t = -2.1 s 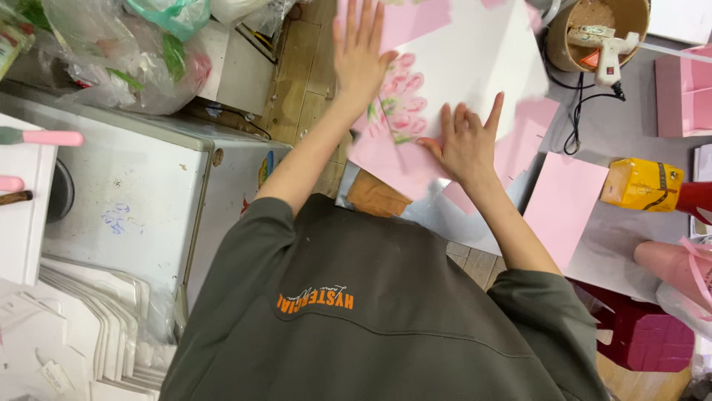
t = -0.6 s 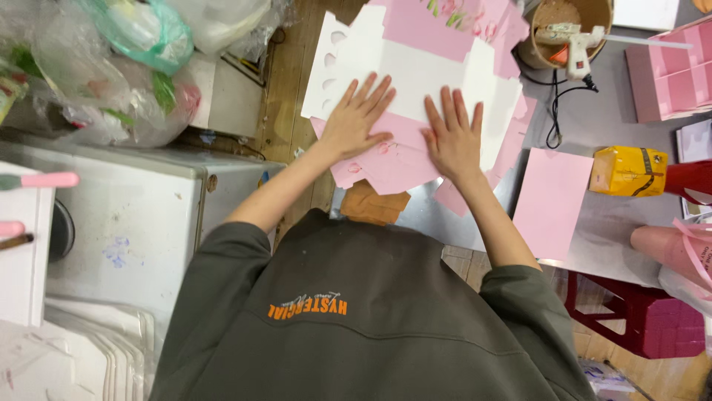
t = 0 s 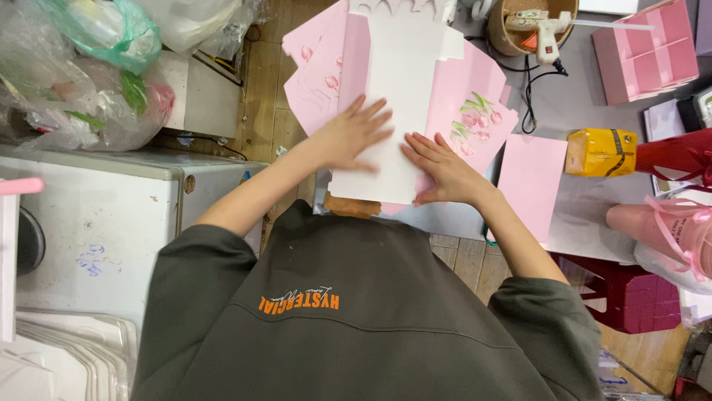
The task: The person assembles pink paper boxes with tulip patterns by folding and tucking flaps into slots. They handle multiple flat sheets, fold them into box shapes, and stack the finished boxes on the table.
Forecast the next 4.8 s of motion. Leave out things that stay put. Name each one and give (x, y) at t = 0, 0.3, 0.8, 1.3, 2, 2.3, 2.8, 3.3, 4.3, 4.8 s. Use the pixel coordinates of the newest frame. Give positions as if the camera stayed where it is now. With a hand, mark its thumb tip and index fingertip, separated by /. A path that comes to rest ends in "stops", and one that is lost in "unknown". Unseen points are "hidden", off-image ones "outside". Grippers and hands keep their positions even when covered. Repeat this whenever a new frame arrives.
pink tulip-patterned paper box with scalloped flaps: (398, 100) (382, 107) (379, 107) (383, 103) (383, 78) (378, 92) (375, 95) (389, 90) (397, 87) (403, 75)
left hand: (376, 174)/(389, 125) (312, 195)/(338, 130) (321, 175)/(340, 153) (327, 150)/(334, 146) (340, 144)/(340, 91) (336, 157)/(337, 147) (319, 165)/(322, 156) (354, 165)/(357, 155) (355, 154)/(359, 147) (360, 126)/(361, 78)
right hand: (417, 205)/(403, 147) (418, 214)/(401, 157) (411, 197)/(402, 165) (413, 175)/(403, 162) (393, 156)/(406, 106) (396, 176)/(390, 158) (408, 182)/(402, 173) (401, 174)/(390, 157) (409, 166)/(399, 152) (399, 145)/(425, 97)

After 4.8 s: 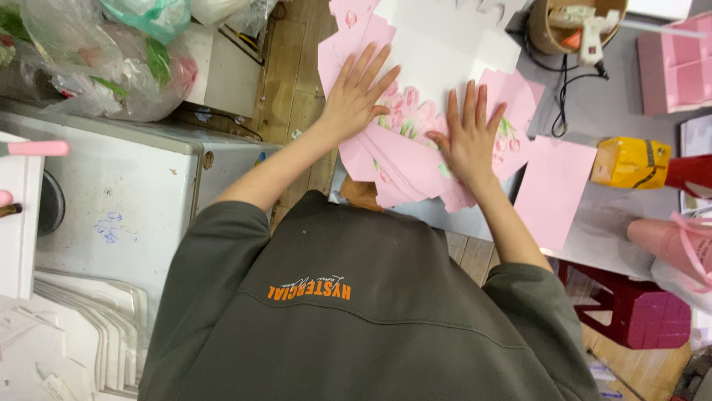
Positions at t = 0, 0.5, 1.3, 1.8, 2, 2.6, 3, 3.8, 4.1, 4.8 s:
pink tulip-patterned paper box with scalloped flaps: (436, 67) (434, 87) (410, 116) (405, 116) (409, 103) (411, 102) (401, 123) (404, 132) (394, 139) (393, 118)
left hand: (390, 113)/(396, 67) (397, 59)/(372, 14) (358, 194)/(376, 150) (354, 158)/(349, 149) (360, 134)/(359, 122) (369, 117)/(359, 66) (329, 137)/(299, 120) (325, 123)/(320, 91) (327, 121)/(315, 94) (336, 96)/(330, 80)
right hand: (424, 135)/(455, 90) (401, 145)/(419, 116) (401, 208)/(396, 171) (425, 175)/(416, 162) (432, 151)/(437, 126) (396, 166)/(417, 121) (397, 198)/(391, 183) (363, 153)/(354, 127) (349, 100)/(355, 111) (350, 81)/(341, 47)

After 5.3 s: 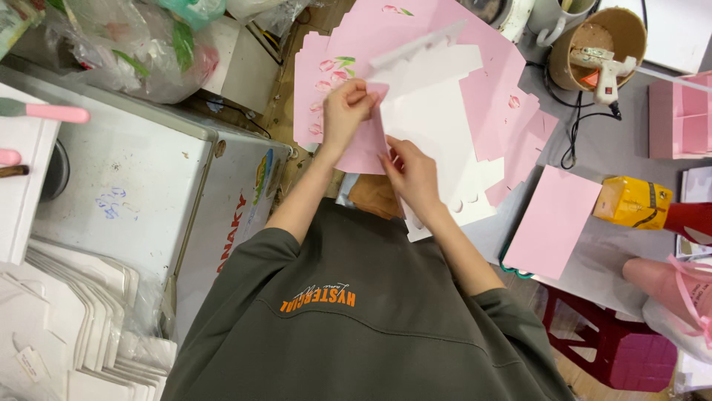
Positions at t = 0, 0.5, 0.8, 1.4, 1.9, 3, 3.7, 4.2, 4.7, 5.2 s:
pink tulip-patterned paper box with scalloped flaps: (432, 128) (429, 139) (432, 110) (483, 104) (455, 92) (405, 142) (402, 151) (390, 154) (392, 151) (391, 157)
left hand: (375, 92)/(376, 86) (365, 116)/(366, 102) (356, 118)/(352, 107) (381, 153)/(370, 138) (375, 139)/(363, 126) (426, 199)/(437, 188) (434, 199)/(436, 179) (425, 214)/(427, 210) (439, 125)/(432, 120) (440, 125)/(436, 103)
right hand: (384, 157)/(387, 141) (452, 167)/(460, 147) (462, 203)/(471, 193) (527, 178)/(562, 180) (475, 172)/(484, 159) (464, 128)/(470, 108) (466, 123)/(475, 104) (454, 121)/(461, 108) (449, 115)/(457, 117) (449, 122)/(455, 110)

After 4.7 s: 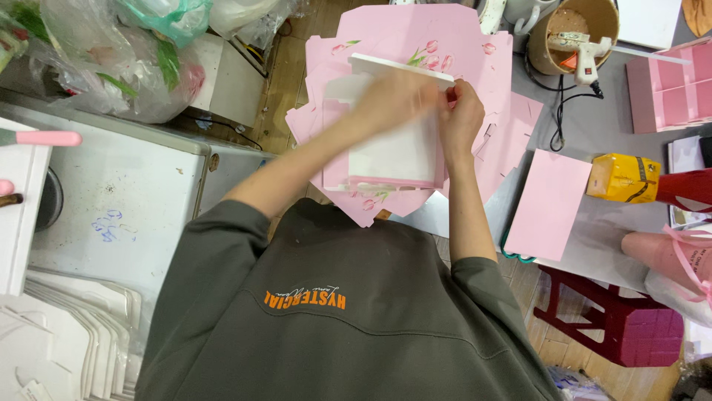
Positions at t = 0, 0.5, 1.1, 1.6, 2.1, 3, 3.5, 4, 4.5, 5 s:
pink tulip-patterned paper box with scalloped flaps: (387, 134) (386, 142) (382, 148) (379, 146) (392, 160) (383, 158) (382, 135) (391, 146) (396, 163) (400, 169)
left hand: (430, 101)/(423, 98) (431, 105)/(425, 85) (423, 102)/(424, 92) (420, 109)/(425, 101) (421, 105)/(428, 98) (348, 119)/(341, 109) (323, 88)/(313, 77) (352, 129)/(343, 101) (418, 161)/(429, 130) (449, 160)/(439, 152)
right hand: (439, 94)/(447, 95) (440, 102)/(444, 89) (437, 123)/(444, 90) (434, 111)/(441, 101) (440, 105)/(440, 102) (433, 122)/(435, 107) (405, 71)/(395, 60) (448, 133)/(457, 109) (453, 141)/(456, 122) (456, 147)/(458, 141)

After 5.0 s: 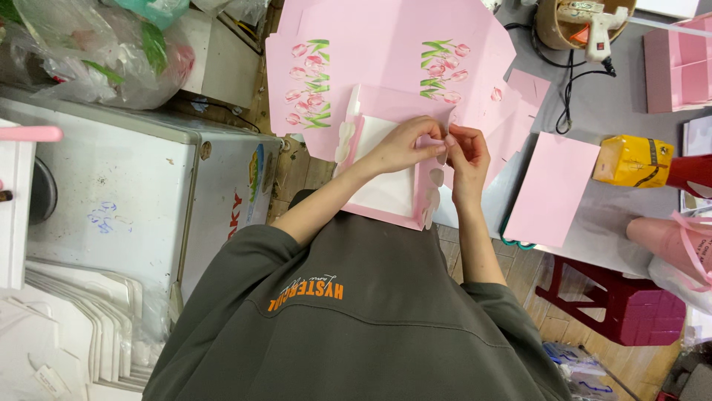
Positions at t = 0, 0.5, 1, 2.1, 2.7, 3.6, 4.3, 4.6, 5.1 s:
pink tulip-patterned paper box with scalloped flaps: (392, 162) (390, 160) (392, 163) (390, 152) (395, 163) (385, 170) (397, 172) (397, 174) (402, 176)
left hand: (442, 152)/(433, 143) (442, 126)/(441, 125) (441, 132)/(456, 117) (371, 104)/(373, 91) (363, 129)/(364, 105) (378, 137)/(373, 126) (358, 129)/(362, 122) (360, 123)/(363, 125) (371, 134)/(370, 127)
right hand: (450, 138)/(452, 131) (441, 143)/(450, 135) (454, 134)/(455, 129) (455, 143)/(460, 115) (378, 107)/(379, 100) (388, 124)/(392, 109) (368, 144)/(371, 130) (376, 150)/(380, 136) (385, 148)/(390, 132)

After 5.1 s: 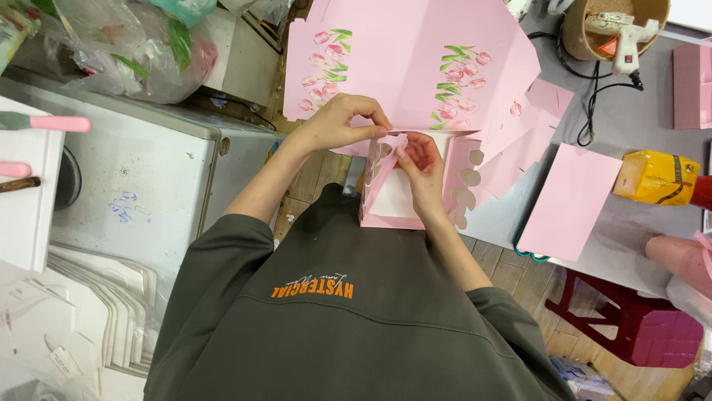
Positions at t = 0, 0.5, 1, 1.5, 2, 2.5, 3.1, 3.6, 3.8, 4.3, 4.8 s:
pink tulip-patterned paper box with scalloped flaps: (414, 178) (409, 176) (409, 173) (409, 172) (405, 168) (402, 168) (455, 142) (462, 146) (469, 141) (475, 137) (471, 144)
left hand: (385, 135)/(384, 129) (383, 136)/(379, 132) (371, 130)/(377, 120) (367, 130)/(375, 122) (358, 124)/(368, 119) (366, 119)/(375, 106) (429, 88)/(457, 67) (415, 110)/(427, 70) (418, 96)/(432, 72) (429, 92)/(443, 69) (436, 92)/(440, 82)
right hand: (399, 149)/(404, 135) (384, 146)/(387, 139) (379, 146)/(376, 131) (381, 132)/(377, 129) (382, 159)/(391, 126) (443, 151)/(462, 112) (459, 120)/(474, 63) (440, 104)/(440, 72) (436, 97)/(436, 89) (445, 104)/(450, 103) (455, 117)/(458, 115)

